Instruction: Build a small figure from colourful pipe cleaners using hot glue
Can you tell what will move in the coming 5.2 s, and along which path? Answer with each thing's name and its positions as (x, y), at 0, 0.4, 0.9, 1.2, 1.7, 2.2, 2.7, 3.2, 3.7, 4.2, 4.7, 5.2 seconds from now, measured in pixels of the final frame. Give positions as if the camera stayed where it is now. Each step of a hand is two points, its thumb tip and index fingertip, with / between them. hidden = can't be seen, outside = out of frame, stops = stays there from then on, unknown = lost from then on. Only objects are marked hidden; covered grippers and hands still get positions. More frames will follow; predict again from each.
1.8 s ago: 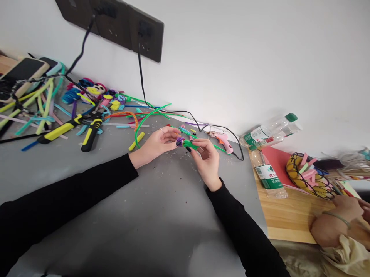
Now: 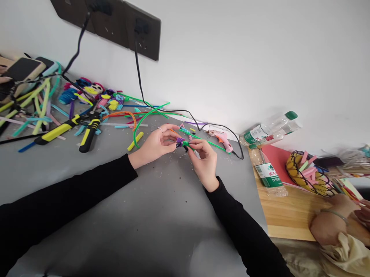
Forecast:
left hand: (179, 147)/(180, 130) (179, 147)/(180, 131) (179, 147)/(180, 131) (179, 147)/(179, 132) (178, 144)/(178, 130) (179, 145)/(180, 137) (178, 146)/(180, 139) (178, 146)/(180, 140) (180, 144)/(181, 137) (182, 139)/(180, 136) stops
right hand: (188, 148)/(190, 150) (188, 148)/(190, 150) (188, 148)/(190, 151) (189, 148)/(190, 150) (188, 147)/(192, 140) (191, 146)/(191, 143) (191, 148)/(190, 143) (190, 148)/(190, 144) (189, 147)/(192, 140) (192, 148)/(192, 142) stops

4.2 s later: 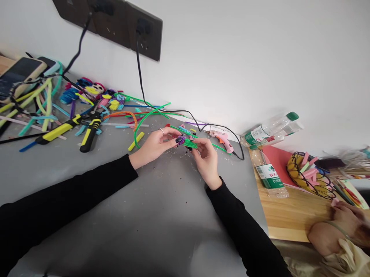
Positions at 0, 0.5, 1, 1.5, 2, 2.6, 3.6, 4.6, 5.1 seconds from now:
left hand: (182, 140)/(180, 136) (183, 142)/(179, 137) (184, 142)/(179, 138) (184, 144)/(179, 141) (184, 144)/(178, 141) (178, 133)/(179, 135) (182, 140)/(180, 137) (181, 145)/(180, 138) (181, 145)/(180, 140)

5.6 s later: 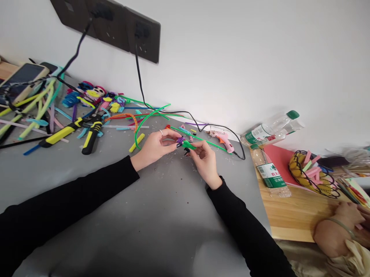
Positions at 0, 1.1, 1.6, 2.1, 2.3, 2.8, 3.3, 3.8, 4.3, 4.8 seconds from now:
green and purple pipe cleaner figure: (186, 144) (180, 145) (177, 152) (178, 164) stops
straight green pipe cleaner: (198, 138) (198, 138) (198, 138) (198, 138) (198, 138) (198, 145) (198, 149) (189, 149) (190, 145) (194, 145)
short orange pipe cleaner: (183, 141) (183, 141) (183, 141) (183, 141) (183, 141) (183, 141) (183, 141) (183, 141) (182, 136) (185, 130)
left hand: (182, 145)/(181, 139) (178, 137)/(178, 135) (178, 142)/(181, 139) (181, 155)/(185, 154) (182, 154)/(186, 155) (173, 140)/(178, 140) (177, 149)/(180, 147) (179, 146)/(182, 147) (175, 142)/(180, 142) (174, 141)/(180, 142)
right hand: (188, 149)/(191, 148) (199, 142)/(196, 141) (200, 145)/(198, 141) (204, 147)/(201, 139) (204, 147)/(199, 139) (204, 147)/(200, 140) (202, 146)/(199, 140) (193, 148)/(190, 150) (194, 148)/(187, 144) (194, 148)/(189, 137)

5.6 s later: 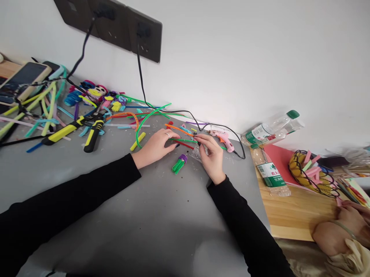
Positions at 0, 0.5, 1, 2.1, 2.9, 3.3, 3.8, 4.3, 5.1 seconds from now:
straight green pipe cleaner: (195, 143) (192, 144) (198, 142) (195, 120) (184, 121) stops
short orange pipe cleaner: (186, 132) (188, 140) (196, 137) (215, 119) (194, 142) (194, 140) (191, 142) (188, 147) (179, 114)
curved green pipe cleaner: (146, 118) (146, 118) (146, 118) (168, 134) stops
small clear plastic bag: (196, 155) (196, 155) (196, 155) (196, 155) (196, 155) (196, 155) hidden hidden (199, 145)
left hand: (176, 143)/(179, 140) (172, 141)/(177, 142) (175, 135)/(184, 138) (161, 127)/(165, 122) (169, 133)/(176, 130) (170, 136)/(178, 136) (173, 140)/(182, 138) (175, 143)/(185, 142) (162, 121)/(163, 118)
right hand: (201, 144)/(192, 140) (202, 144)/(194, 142) (207, 141)/(201, 139) (214, 147)/(211, 144) (208, 147)/(205, 144) (210, 145)/(210, 141) (197, 146)/(192, 141) (190, 149)/(182, 144) (201, 152)/(198, 146)

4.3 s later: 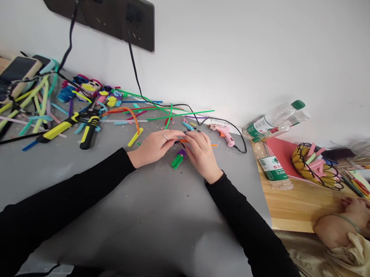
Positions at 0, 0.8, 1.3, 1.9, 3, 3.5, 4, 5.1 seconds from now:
short orange pipe cleaner: (186, 142) (177, 106) (178, 106) (178, 106) (187, 137) (180, 138) stops
small clear plastic bag: hidden (199, 139) (198, 136) (207, 118) (176, 108) stops
left hand: (174, 138)/(184, 136) (159, 115)/(161, 112) (161, 117)/(162, 114) (161, 116)/(162, 114) (170, 134)/(180, 126) (171, 134)/(178, 126) (171, 132)/(176, 126) (174, 134)/(175, 124)
right hand: (190, 144)/(182, 139) (202, 146)/(198, 141) (205, 139)/(206, 132) (210, 116)/(213, 108) (178, 138)/(173, 136) (181, 138)/(176, 139) stops

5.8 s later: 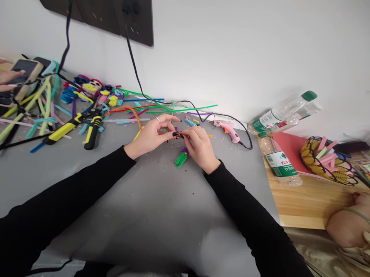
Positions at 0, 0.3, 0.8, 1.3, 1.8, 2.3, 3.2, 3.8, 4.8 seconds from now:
short orange pipe cleaner: (181, 135) (178, 142) (176, 138) (177, 136) (177, 137) (177, 135) (180, 136) (177, 134) (176, 136)
right hand: (185, 135)/(179, 136) (183, 137)/(179, 140) (184, 135)/(180, 135) (185, 134)/(180, 136) (184, 134)/(179, 136) (182, 135)/(177, 133) (178, 139)/(176, 136) (184, 134)/(178, 136) (183, 138)/(177, 140)

